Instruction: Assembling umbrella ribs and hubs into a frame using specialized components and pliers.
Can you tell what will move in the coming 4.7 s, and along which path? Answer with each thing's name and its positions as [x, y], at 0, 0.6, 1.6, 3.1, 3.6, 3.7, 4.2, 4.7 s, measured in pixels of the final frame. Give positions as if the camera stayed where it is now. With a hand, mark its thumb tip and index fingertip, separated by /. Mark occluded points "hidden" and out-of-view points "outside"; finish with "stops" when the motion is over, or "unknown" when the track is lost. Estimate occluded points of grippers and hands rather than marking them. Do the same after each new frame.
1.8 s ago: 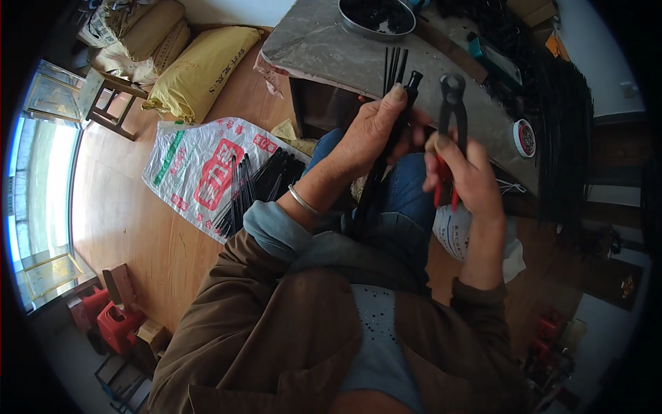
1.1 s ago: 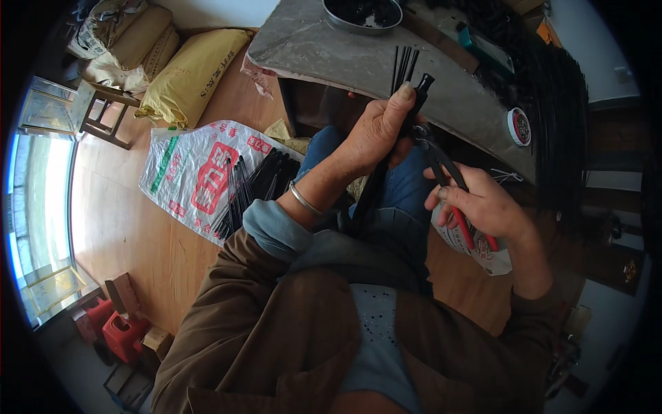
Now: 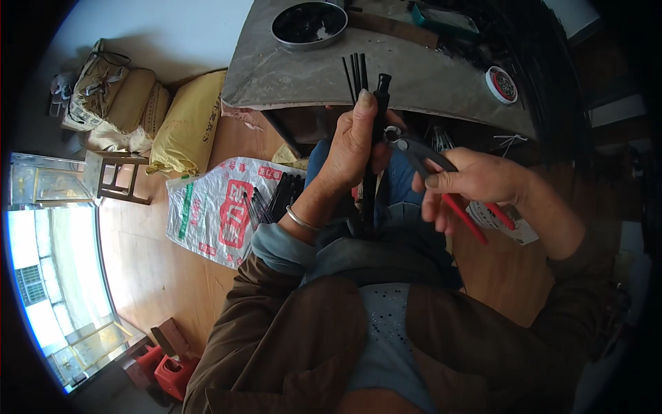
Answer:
red-handled pliers: [443, 178] [455, 182] [432, 76] stops
black umbrella rib and shaft assembly: [370, 166] [376, 169] [303, 125] [377, 184] [387, 188] [387, 188] [393, 184] [395, 180]
left hand: [362, 92]/[396, 134] [377, 92]/[403, 131] [138, 82]/[173, 92] [402, 133]/[403, 126] [397, 127]/[402, 147] [398, 132]/[402, 151] [412, 141]/[404, 130] [427, 136]/[420, 139]
right hand: [426, 181]/[428, 196] [430, 182]/[433, 190] [393, 203]/[373, 168] [385, 150]/[386, 147] [410, 159]/[404, 165] [411, 160]/[405, 166] [434, 132]/[416, 129] [446, 117]/[434, 116]

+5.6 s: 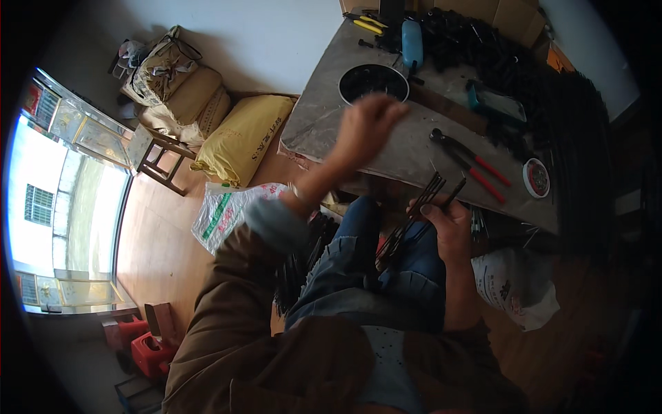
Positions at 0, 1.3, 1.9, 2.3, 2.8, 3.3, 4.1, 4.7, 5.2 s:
black umbrella rib and shaft assembly: [414, 219] [403, 231] [403, 233] [401, 234] [404, 234] [406, 235] [414, 249] [418, 257] [409, 251]
small black plastic hub: hidden [417, 167] [418, 170] [422, 172] [424, 168] [428, 167] [436, 193] [439, 208] [432, 199]
left hand: [404, 111]/[397, 109] [411, 152]/[424, 161] [414, 153]/[419, 163] [418, 158]/[422, 163] [418, 153]/[423, 161] [431, 174]/[436, 161] [431, 204]/[441, 184] [428, 208]/[443, 194] [431, 198]/[447, 184]
right hand: [424, 205]/[420, 199] [410, 202]/[402, 202] [410, 204]/[404, 205] [409, 203]/[403, 204] [412, 202]/[405, 202] [416, 197]/[408, 199] [428, 213]/[418, 212] [423, 233]/[414, 227] [412, 218]/[411, 219]

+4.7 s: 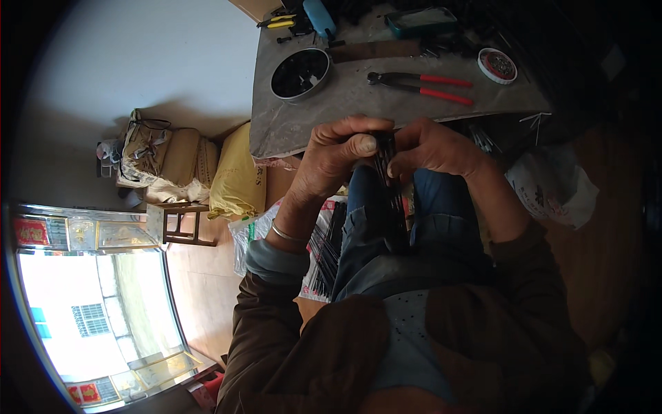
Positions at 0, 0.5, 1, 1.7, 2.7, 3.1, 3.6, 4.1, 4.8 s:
red-handled pliers: [419, 85] [419, 85] [419, 85] [419, 85] [419, 85] [419, 85] [419, 85] [417, 80] [433, 96]
black umbrella rib and shaft assembly: [392, 193] [384, 192] [379, 199] [372, 199] [348, 192] [353, 196] [358, 193] [366, 201] [357, 208]
small black plastic hub: [383, 137] [373, 132] [357, 128] [341, 142] [327, 132] [342, 139] [346, 134] [349, 148] [342, 149]
left hand: [370, 142]/[382, 122] [367, 132]/[384, 112] [365, 134]/[358, 119] [356, 152]/[354, 136] [319, 129]/[350, 138] [315, 131]/[361, 140] [324, 132]/[366, 148] [320, 139]/[364, 159] [315, 132]/[359, 150]
right hand: [386, 168]/[382, 167] [374, 160]/[379, 162] [359, 152]/[374, 154] [368, 160]/[376, 173] [358, 153]/[363, 131] [351, 139]/[351, 125] [370, 128]/[377, 149] [406, 84]/[419, 84] [431, 117]/[439, 110]

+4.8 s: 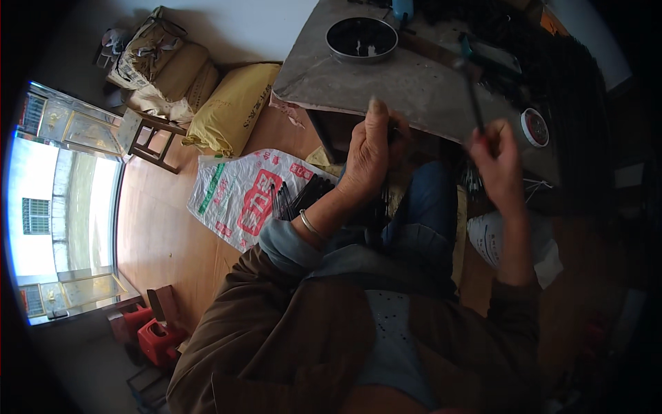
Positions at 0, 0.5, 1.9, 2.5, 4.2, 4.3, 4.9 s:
red-handled pliers: [479, 124] [463, 155] [432, 190] [443, 201] [440, 207] [441, 207] [433, 214]
left hand: [378, 99]/[405, 137] [384, 99]/[414, 136] [383, 100]/[403, 138] [381, 110]/[410, 146] [393, 108]/[416, 153] [393, 108]/[416, 153] [405, 111]/[418, 160]
right hand: [474, 142]/[483, 140] [483, 170]/[477, 148] [436, 216]/[431, 200] [454, 206]/[450, 206] [442, 221]/[421, 226] [442, 220]/[422, 226] [431, 214]/[427, 245]

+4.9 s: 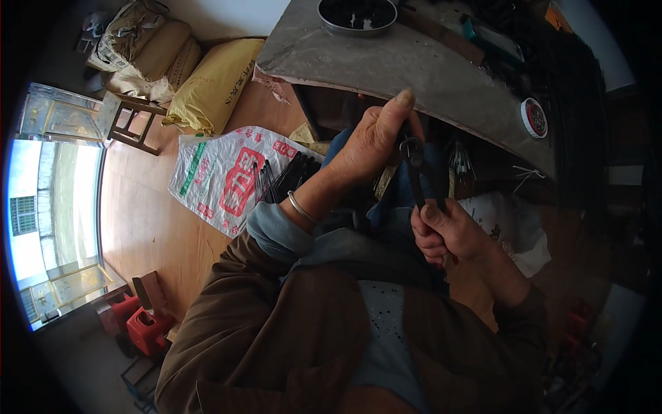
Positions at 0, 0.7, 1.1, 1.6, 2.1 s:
red-handled pliers: [428, 202] [540, 112] [547, 107] [506, 113] [441, 108]
black umbrella rib and shaft assembly: [372, 190] [389, 172] [394, 170] [405, 175] [381, 180]
small black plastic hub: hidden [390, 115] [396, 116] [426, 113] [408, 109]
left hand: [404, 89]/[415, 143] [382, 79]/[399, 126] [388, 80]/[409, 124] [424, 114]/[445, 105] [400, 106]/[419, 88]
right hand: [428, 202]/[421, 235] [536, 112]/[539, 113] [541, 106]/[545, 107] [504, 105]/[495, 125] [426, 102]/[415, 116]

